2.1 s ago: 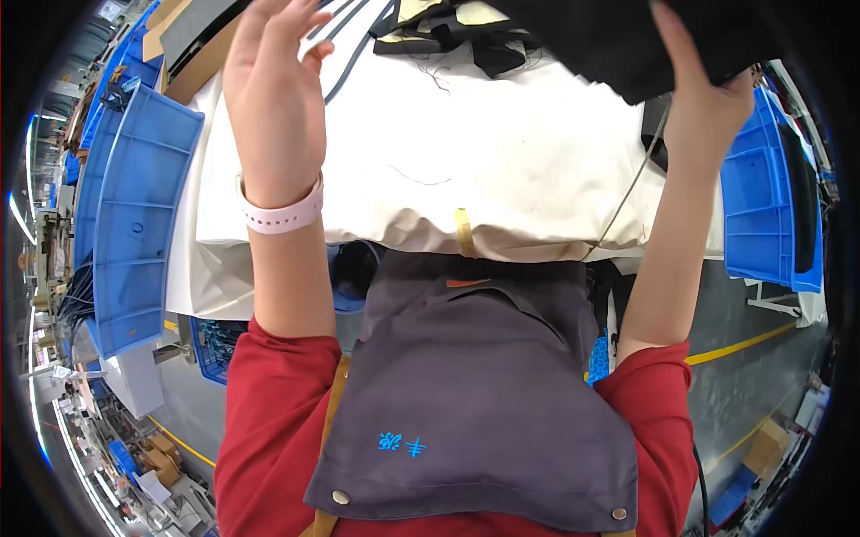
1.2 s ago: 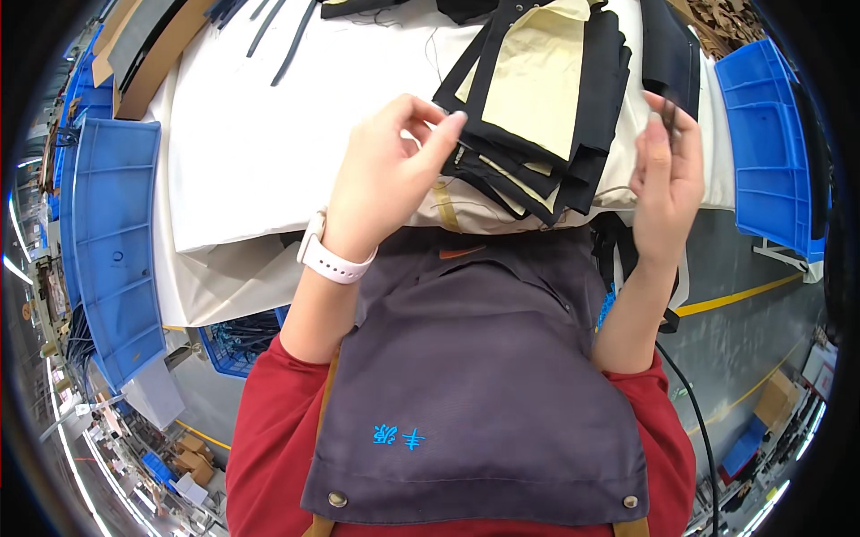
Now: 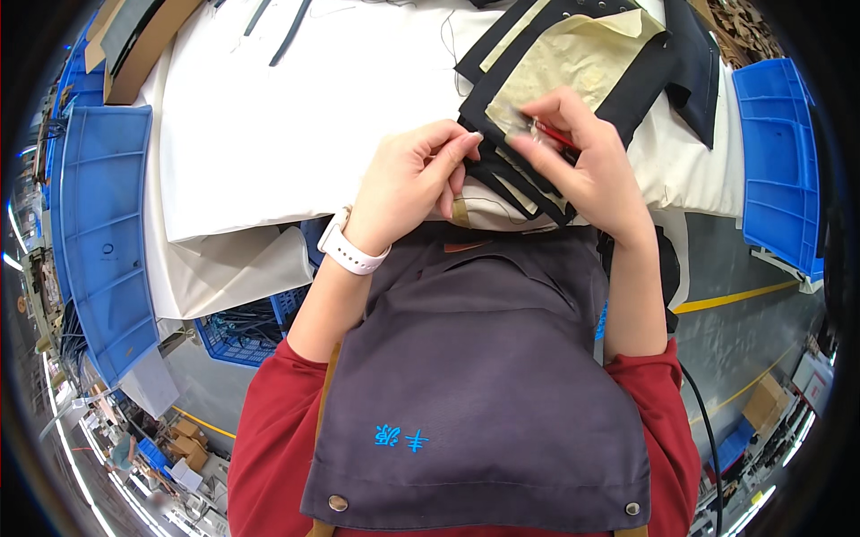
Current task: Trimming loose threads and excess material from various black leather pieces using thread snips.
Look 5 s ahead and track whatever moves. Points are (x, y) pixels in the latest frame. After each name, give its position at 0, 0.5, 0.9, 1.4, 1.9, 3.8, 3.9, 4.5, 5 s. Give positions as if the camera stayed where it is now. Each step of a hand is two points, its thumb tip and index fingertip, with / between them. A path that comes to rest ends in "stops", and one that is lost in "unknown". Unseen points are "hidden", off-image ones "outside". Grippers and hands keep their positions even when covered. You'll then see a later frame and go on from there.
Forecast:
red-handled thread snips: (548, 133) (520, 145) (522, 144) (541, 148) (586, 105) (517, 138) (517, 135) (538, 122) (509, 130)
left hand: (470, 139)/(474, 162) (477, 151)/(477, 173) (461, 151)/(471, 172) (440, 43)/(449, 46) (492, 108)/(480, 126) (441, 124)/(437, 117) (446, 125)/(441, 116) (300, 178)/(299, 183) (299, 253)/(285, 252)
right hand: (522, 138)/(531, 116) (515, 156)/(524, 142) (512, 153)/(525, 138) (538, 166)/(540, 127) (599, 123)/(585, 86) (506, 145)/(518, 133) (505, 143)/(517, 130) (519, 125)/(532, 116) (492, 150)/(512, 115)

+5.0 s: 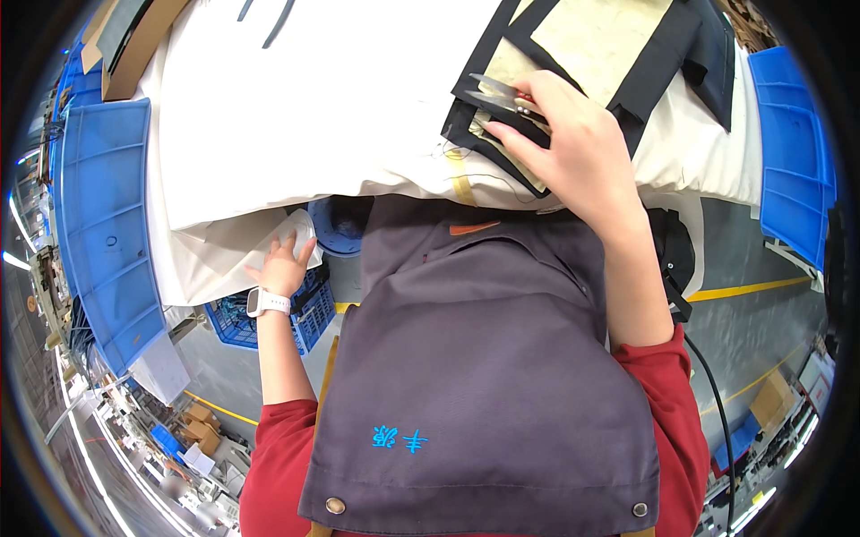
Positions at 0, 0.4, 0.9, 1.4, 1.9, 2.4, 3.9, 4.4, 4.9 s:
stack of black leather pieces with cream lining: (564, 67) (561, 86) (574, 88) (583, 85) (585, 77) (588, 74) (568, 89) stops
red-handled thread snips: (516, 103) (661, 105) (570, 161) (683, 135) (578, 145) (586, 158) (553, 142) (555, 166) (578, 177)
left hand: (306, 234)/(292, 233) (404, 203)/(408, 191) (439, 101)/(436, 77) (500, 118)/(491, 93) (519, 111)/(490, 98) (547, 95)/(534, 120) (513, 161)/(509, 184) (325, 95)/(320, 141) (476, 125)/(485, 120)
right hand: (497, 125)/(519, 88) (618, 94)/(619, 92) (565, 171)/(580, 142) (662, 123)/(671, 106) (576, 156)/(580, 125) (576, 163)/(586, 127) (560, 153)/(569, 138) (538, 176)/(558, 146) (568, 185)/(574, 159)

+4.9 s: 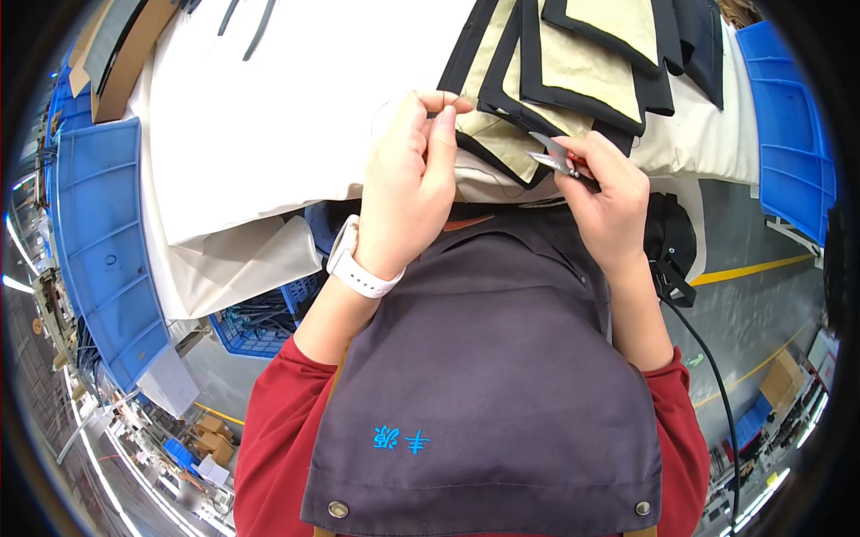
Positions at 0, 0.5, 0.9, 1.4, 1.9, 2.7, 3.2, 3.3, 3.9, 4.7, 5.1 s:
stack of black leather pieces with cream lining: (546, 77) (546, 78) (544, 83) (544, 83) (545, 84) (547, 83) (552, 82) (552, 81) (556, 81) (563, 81) (565, 83)
red-handled thread snips: (566, 164) (566, 181) (567, 159) (543, 176) (571, 153) (570, 142) (580, 122) (564, 109) (551, 139) (560, 128) (557, 145)
left hand: (454, 119)/(463, 113) (503, 122)/(493, 144) (493, 143)/(498, 159) (483, 136)/(500, 158) (476, 141)/(465, 117) (478, 132)/(466, 117) (517, 164)/(511, 155) (522, 170)/(520, 161) (506, 135)/(494, 134) (510, 153)/(510, 138) (526, 145)/(505, 151)
right hand: (556, 173)/(559, 146) (555, 176)/(549, 148) (549, 159)/(565, 135) (524, 187)/(534, 155) (547, 157)/(558, 131) (556, 141)/(564, 141) (537, 119)/(579, 152) (527, 117)/(577, 144) (542, 146)/(545, 127) (537, 119)/(557, 113) (553, 147)/(556, 124)

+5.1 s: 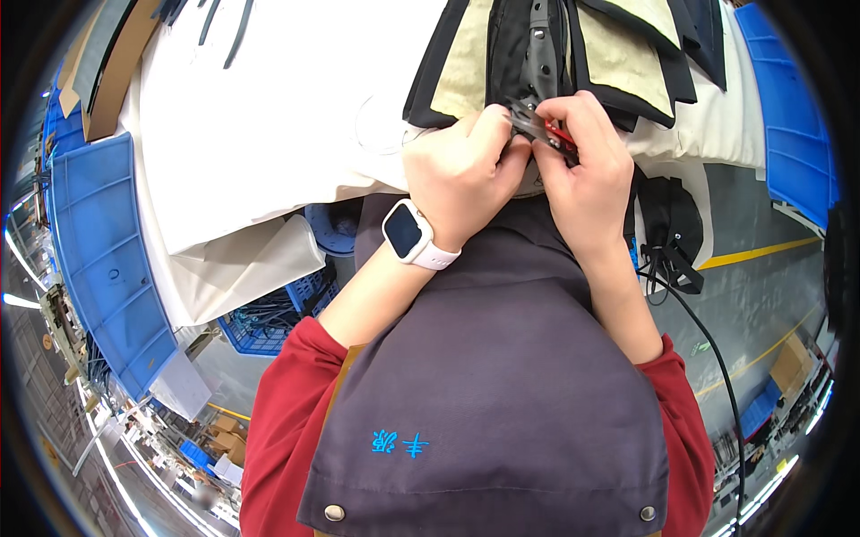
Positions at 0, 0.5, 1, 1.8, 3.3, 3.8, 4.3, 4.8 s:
stack of black leather pieces with cream lining: (554, 67) (554, 69) (555, 71) (551, 75) (545, 87) (544, 94) stops
red-handled thread snips: (550, 133) (566, 129) (554, 130) (553, 148) (575, 165) (514, 181) stops
left hand: (517, 135)/(495, 142) (509, 145)/(491, 142) (513, 158)/(492, 150) (494, 158)/(499, 133) (475, 202)/(466, 202) (453, 204)/(447, 200) (457, 211)/(455, 203) (456, 214)/(456, 208)
right hand: (546, 135)/(547, 112) (554, 135)/(554, 109) (545, 140)/(555, 114) (549, 159)/(562, 136) (530, 169)/(517, 135) (514, 189)/(517, 174) (506, 187)/(508, 172) (507, 191)/(509, 174)

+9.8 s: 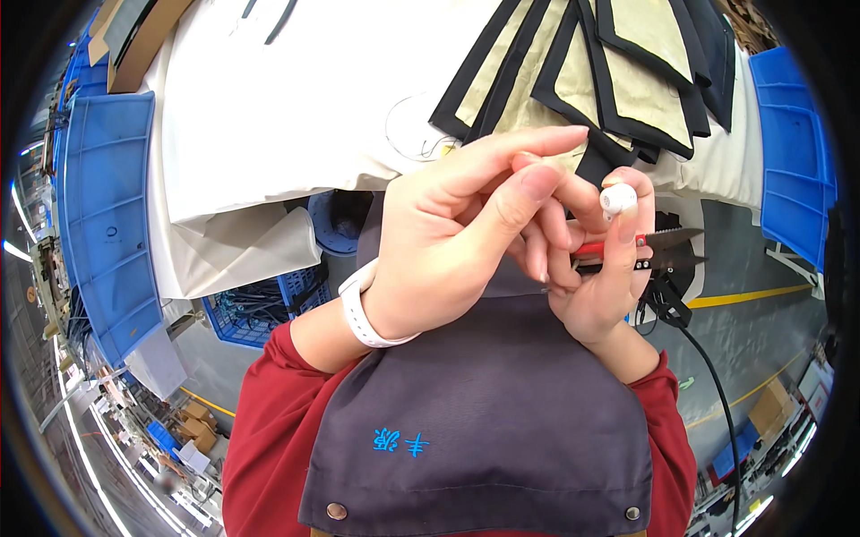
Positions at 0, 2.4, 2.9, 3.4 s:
left hand: (531, 153)/(576, 131) (457, 127)/(465, 155) stops

